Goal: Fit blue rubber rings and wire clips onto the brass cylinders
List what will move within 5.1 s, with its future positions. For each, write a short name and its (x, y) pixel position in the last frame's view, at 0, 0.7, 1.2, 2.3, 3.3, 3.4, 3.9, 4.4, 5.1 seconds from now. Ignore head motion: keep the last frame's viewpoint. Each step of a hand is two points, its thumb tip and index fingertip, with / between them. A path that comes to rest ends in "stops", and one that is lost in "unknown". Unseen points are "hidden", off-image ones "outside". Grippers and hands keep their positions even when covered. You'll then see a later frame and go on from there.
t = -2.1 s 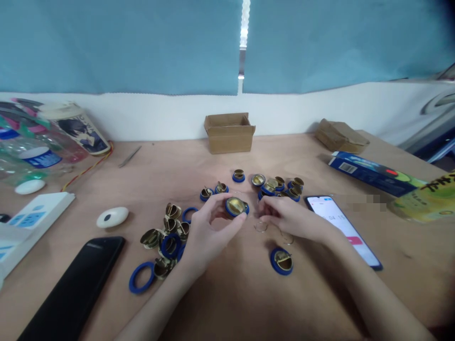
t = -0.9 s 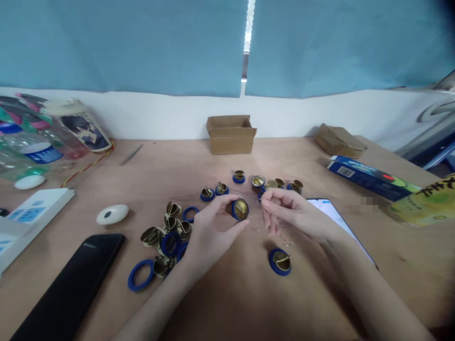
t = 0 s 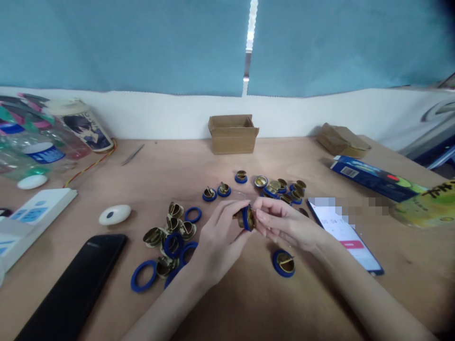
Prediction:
brass cylinder with blue ring: (246, 218) (244, 219) (247, 216) (236, 220) (312, 170) (314, 171) (311, 190) stops
brass cylinder with blue ring: (284, 262) (284, 262) (284, 262) (284, 262) (284, 262) (284, 262) (286, 272) (266, 252) (239, 209)
left hand: (244, 225)/(250, 206) (244, 221)/(249, 208) (250, 223)/(251, 205) (242, 223)/(243, 211) (258, 241)/(263, 227) (274, 265)/(280, 238) (287, 287)/(292, 269) (271, 258)/(273, 245) (243, 217)/(235, 209)
right hand: (257, 214)/(260, 222) (248, 218)/(257, 224) (253, 208)/(259, 221) (262, 196)/(265, 194) (318, 166)/(318, 170) (324, 170)/(323, 173) (318, 186)/(316, 189) (296, 179)/(293, 177) (249, 213)/(248, 213)

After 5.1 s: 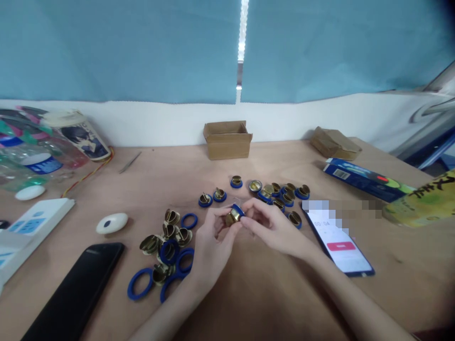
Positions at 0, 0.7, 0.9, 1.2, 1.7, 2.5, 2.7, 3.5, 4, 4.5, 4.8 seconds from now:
brass cylinder with blue ring: (234, 214) (231, 217) (233, 216) (239, 219) (243, 223) (231, 226) (233, 225) hidden hidden hidden hidden
brass cylinder with blue ring: (239, 213) (239, 213) (239, 213) (239, 213) (239, 213) (239, 213) (239, 213) hidden hidden hidden (245, 197)
left hand: (238, 222)/(230, 214) (239, 223)/(228, 210) (240, 223)/(225, 206) (242, 229)/(231, 207) (246, 231)/(235, 210) (233, 227)/(235, 219) (233, 229)/(237, 221) (213, 214)/(218, 213) (200, 206)/(202, 205) (193, 206)/(192, 205) (179, 201)/(179, 199)
right hand: (243, 218)/(242, 218) (245, 225)/(238, 224) (247, 225)/(239, 219) (248, 217)/(243, 214) (245, 217)/(244, 215) (261, 197)/(262, 197) (257, 204)/(256, 203) (251, 218)/(229, 202) (236, 216)/(230, 200) (237, 210)/(235, 198) (222, 217)/(226, 197)

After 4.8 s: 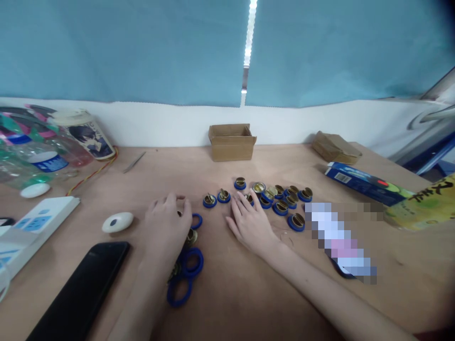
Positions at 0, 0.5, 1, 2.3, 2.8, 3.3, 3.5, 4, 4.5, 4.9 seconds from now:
brass cylinder: (191, 236) (191, 236) (191, 236) (186, 233) (202, 219) (223, 222) (228, 219) (233, 214) stops
blue rubber ring: (192, 261) (192, 261) (192, 261) (203, 255) (227, 218) (225, 222) (228, 219) (232, 213) stops
left hand: (185, 201)/(184, 199) (190, 203)/(188, 202) (193, 209)/(192, 205) (190, 238)/(185, 233) (214, 224)/(210, 218) (230, 231)/(229, 216) (233, 232)/(232, 213) (229, 214)/(233, 203) (228, 211)/(229, 201) (228, 209)/(230, 200)
right hand: (226, 217)/(229, 198) (228, 212)/(233, 194) (231, 247)/(226, 241) (206, 266)/(203, 262) (232, 230)/(230, 223) (232, 233)/(226, 215) (235, 230)/(227, 209) (237, 222)/(230, 207) (238, 219)/(233, 198) (242, 217)/(236, 202)

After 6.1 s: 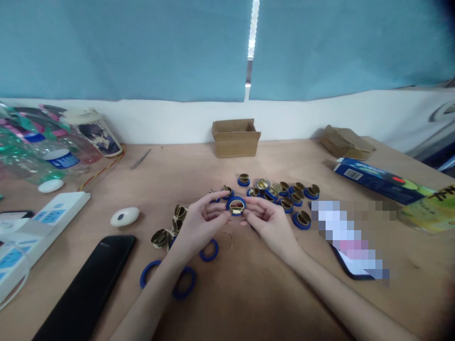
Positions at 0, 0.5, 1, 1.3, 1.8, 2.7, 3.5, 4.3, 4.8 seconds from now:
brass cylinder: (236, 207) (237, 209) (236, 210) (230, 214) (217, 200) (227, 204) (229, 203) (240, 218) (239, 217)
blue rubber ring: (236, 206) (237, 208) (236, 207) (232, 210) (218, 198) (227, 205) (229, 204) (242, 218) (240, 217)
thin wire clip: hidden hidden hidden hidden hidden (231, 226) (246, 220) (249, 215) (245, 216)
left hand: (234, 213)/(230, 194) (234, 207)/(237, 201) (232, 205)/(235, 205) (232, 205)/(228, 198) (217, 195)/(208, 187) (227, 205)/(221, 194) (238, 217)/(235, 193) (252, 235)/(249, 202) (252, 233)/(248, 206)
right hand: (241, 211)/(238, 200) (245, 206)/(239, 201) (246, 207)/(240, 203) (241, 215)/(234, 204) (230, 247)/(232, 241) (230, 246)/(231, 235) (248, 224)/(252, 230) (249, 213)/(258, 219) (242, 219)/(253, 222)

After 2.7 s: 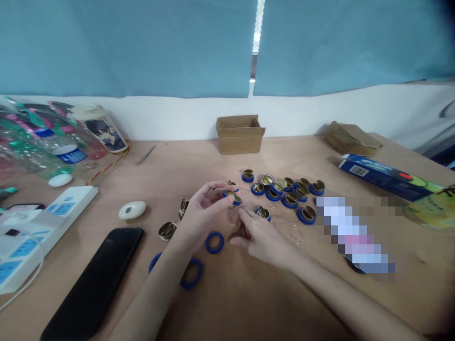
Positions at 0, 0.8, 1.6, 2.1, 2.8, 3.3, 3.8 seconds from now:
brass cylinder: (232, 197) (234, 197) (245, 211) stops
blue rubber ring: (232, 198) (234, 198) (247, 211) stops
thin wire clip: (235, 220) (252, 213) (254, 208) (251, 209) stops
left hand: (232, 198)/(227, 188) (243, 210)/(240, 187) (258, 228)/(254, 196) (257, 226)/(253, 199) (255, 219)/(256, 197) (246, 208)/(257, 200) (246, 205)/(256, 202)
right hand: (235, 240)/(236, 229) (253, 216)/(257, 222) (255, 206)/(263, 212) (248, 211)/(258, 215) (251, 203)/(257, 214) (249, 203)/(251, 213) (250, 205)/(252, 215)

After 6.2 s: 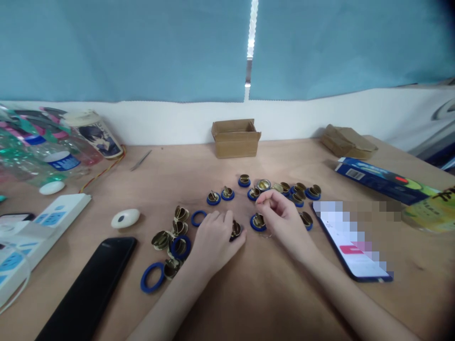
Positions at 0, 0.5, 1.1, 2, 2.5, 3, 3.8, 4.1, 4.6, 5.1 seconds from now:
brass cylinder: (235, 229) (236, 202) (236, 202) (236, 202) (236, 202) (236, 202) (236, 202) (236, 202) (236, 202) hidden
blue rubber ring: (237, 230) (236, 205) (236, 205) (236, 205) (236, 205) (236, 205) (236, 205) (236, 205) (236, 205) hidden
blue rubber ring: (199, 219) (199, 219) (206, 216) (173, 209) (175, 208) (194, 197) (240, 218) (237, 219) (239, 213) (241, 211)
brass cylinder: (181, 213) (181, 213) (181, 213) (181, 213) (179, 212) (196, 200) (240, 219) (238, 221) (240, 214) (241, 215)
left hand: (242, 227)/(231, 228) (223, 215)/(223, 192) (208, 215)/(206, 211) (182, 205)/(175, 198) (183, 205)/(174, 206) (190, 194)/(191, 198) (236, 221)/(242, 221) (238, 221)/(242, 220) (232, 209)/(239, 212) (235, 214)/(240, 214)
right hand: (257, 204)/(261, 204) (263, 199)/(266, 200) (243, 226)/(241, 231) (229, 244)/(231, 250) (229, 245)/(230, 252) (231, 238)/(232, 245) (242, 224)/(233, 214) (238, 230)/(231, 213) (243, 221)/(237, 211) (241, 224)/(241, 218)

